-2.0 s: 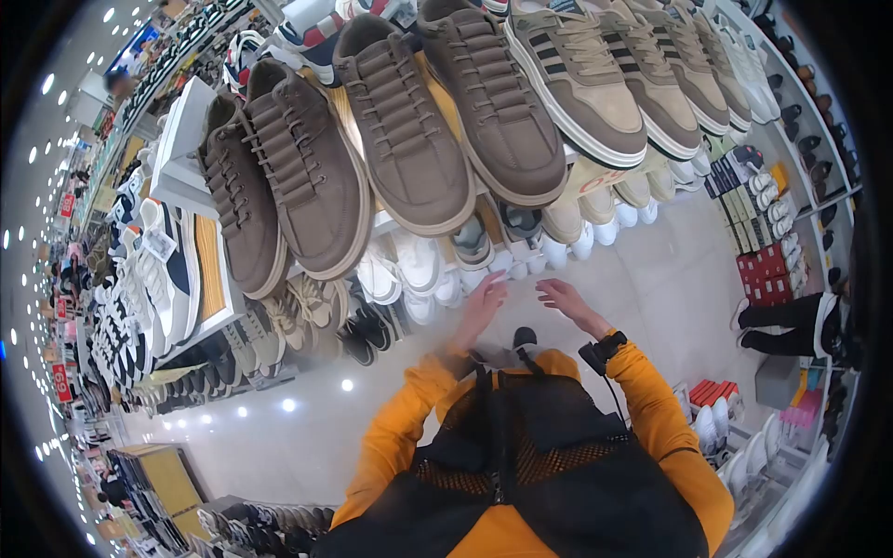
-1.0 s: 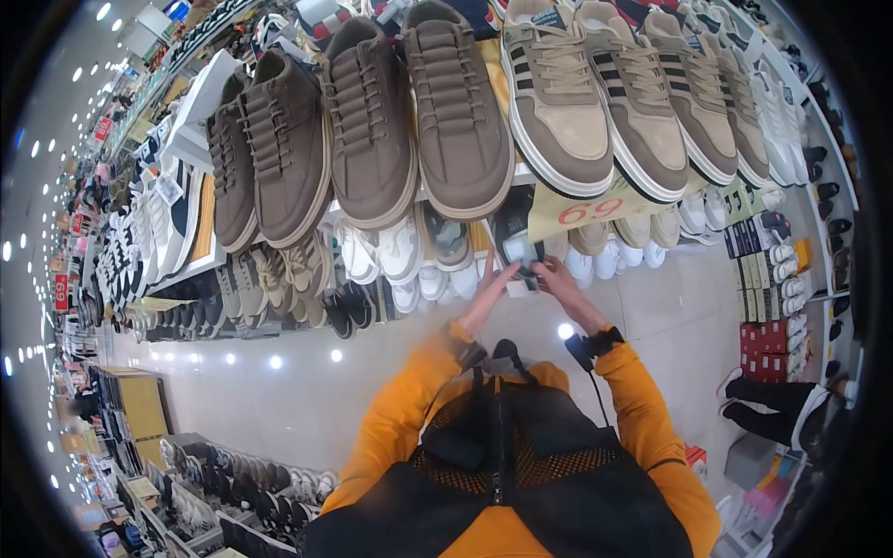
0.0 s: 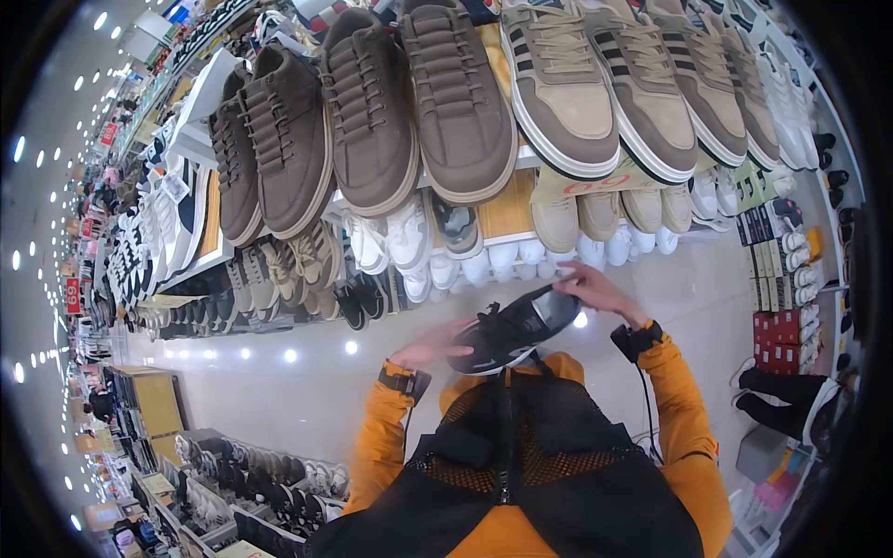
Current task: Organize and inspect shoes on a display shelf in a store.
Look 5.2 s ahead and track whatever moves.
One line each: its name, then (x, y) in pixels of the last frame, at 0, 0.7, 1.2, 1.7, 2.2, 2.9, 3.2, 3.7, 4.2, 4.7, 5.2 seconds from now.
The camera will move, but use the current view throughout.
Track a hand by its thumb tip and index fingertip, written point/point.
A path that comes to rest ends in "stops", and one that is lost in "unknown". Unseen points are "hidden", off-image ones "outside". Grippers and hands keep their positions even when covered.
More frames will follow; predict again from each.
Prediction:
black sneaker with white sole: (516, 328) (518, 229) (504, 224) stops
black sneaker with white sole: (456, 227) (456, 227) (456, 227) (456, 227) (456, 227) (467, 255) (488, 293) (470, 302) (445, 252) (461, 225) (452, 226)
left hand: (469, 349)/(475, 317) (512, 258)/(509, 246) (509, 239)/(512, 245) (443, 240)/(442, 236) (455, 236)/(457, 232) (436, 273)/(437, 261) (432, 273)/(428, 264) (429, 335)/(429, 301) (452, 299)/(446, 283) (475, 242)/(464, 240) (462, 254)/(471, 265)
right hand: (554, 277)/(558, 259) (533, 287)/(537, 260) (519, 277)/(525, 249) (514, 276)/(512, 268) (488, 249)/(490, 248) (504, 286)/(505, 261) (532, 310)/(524, 294) (528, 249)/(509, 257) (471, 257)/(473, 248) (490, 276)/(488, 267) (483, 277)/(480, 275)

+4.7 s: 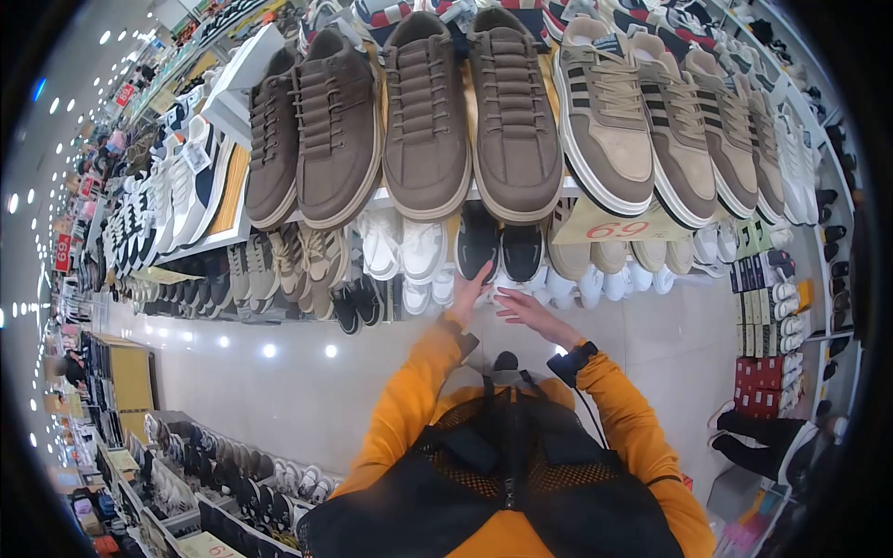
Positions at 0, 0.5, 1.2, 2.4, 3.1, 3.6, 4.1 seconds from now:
white sneaker: (423, 250) (423, 250) (423, 250) (424, 270) (431, 317) (412, 311) (408, 258)
left hand: (488, 261)/(476, 258) (475, 271)/(479, 283) (378, 313)/(390, 309) (421, 283)/(426, 278) (349, 281)/(388, 295) (380, 343)/(393, 331) (407, 277)/(413, 268)
right hand: (503, 296)/(498, 287) (495, 296)/(489, 294) (428, 292)/(433, 295) (432, 294)/(450, 290) (503, 303)/(494, 300) (449, 257)/(455, 269) (449, 282)/(447, 290)

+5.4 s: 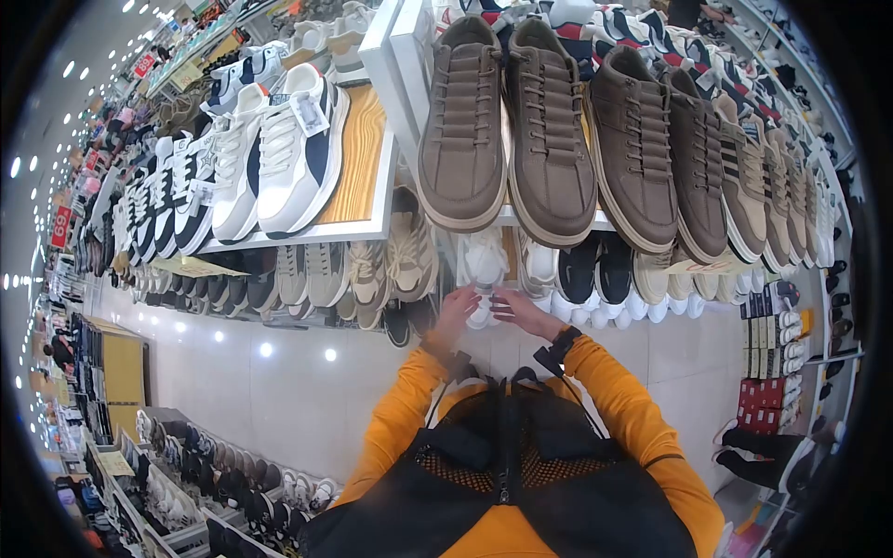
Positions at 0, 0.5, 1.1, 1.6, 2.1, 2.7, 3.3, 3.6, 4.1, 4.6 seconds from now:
white sneaker: (539, 265) (539, 265) (539, 265) (539, 265) (539, 265) (539, 265) (539, 265) (544, 265) (548, 284) (560, 336)
white sneaker: (483, 259) (487, 260) (514, 293) (497, 321) (491, 278) (476, 264) (483, 266) stops
left hand: (475, 280)/(480, 285) (490, 270)/(478, 277) (436, 261)/(451, 264) (434, 346)/(450, 336) (470, 325)/(479, 316) (474, 283)/(465, 267) (528, 298)/(518, 269) (536, 273)/(523, 263) (519, 265)/(524, 265) (505, 315)/(505, 308)
right hand: (499, 282)/(489, 289) (496, 266)/(500, 272) (565, 317)/(573, 304) (535, 275)/(536, 277) (527, 316)/(526, 297) (560, 321)/(554, 314) (568, 279)/(553, 293) (556, 280)/(546, 273) (568, 319)/(559, 315) (618, 336)/(598, 339)

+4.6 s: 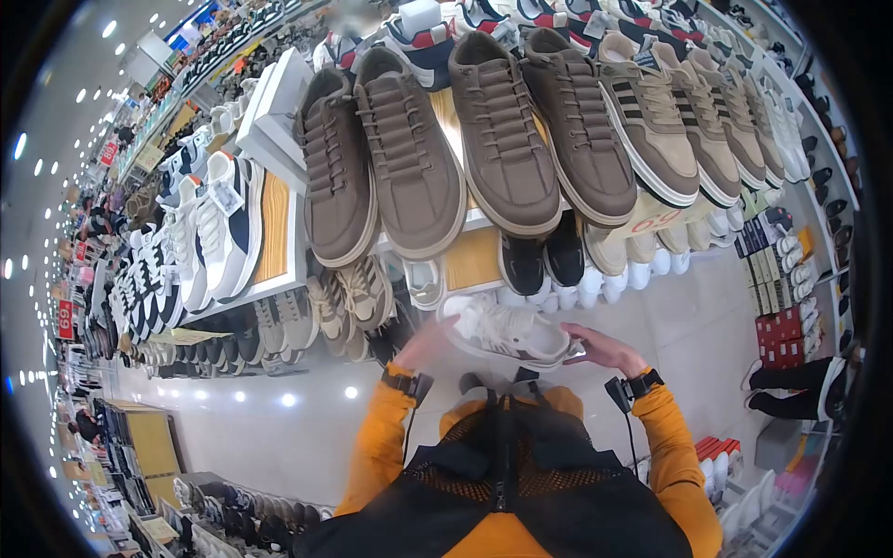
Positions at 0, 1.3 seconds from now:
white sneaker: (508, 332) (480, 272)
left hand: (452, 323)/(457, 316) (478, 295)/(473, 282)
right hand: (567, 320)/(553, 327) (537, 310)/(525, 314)

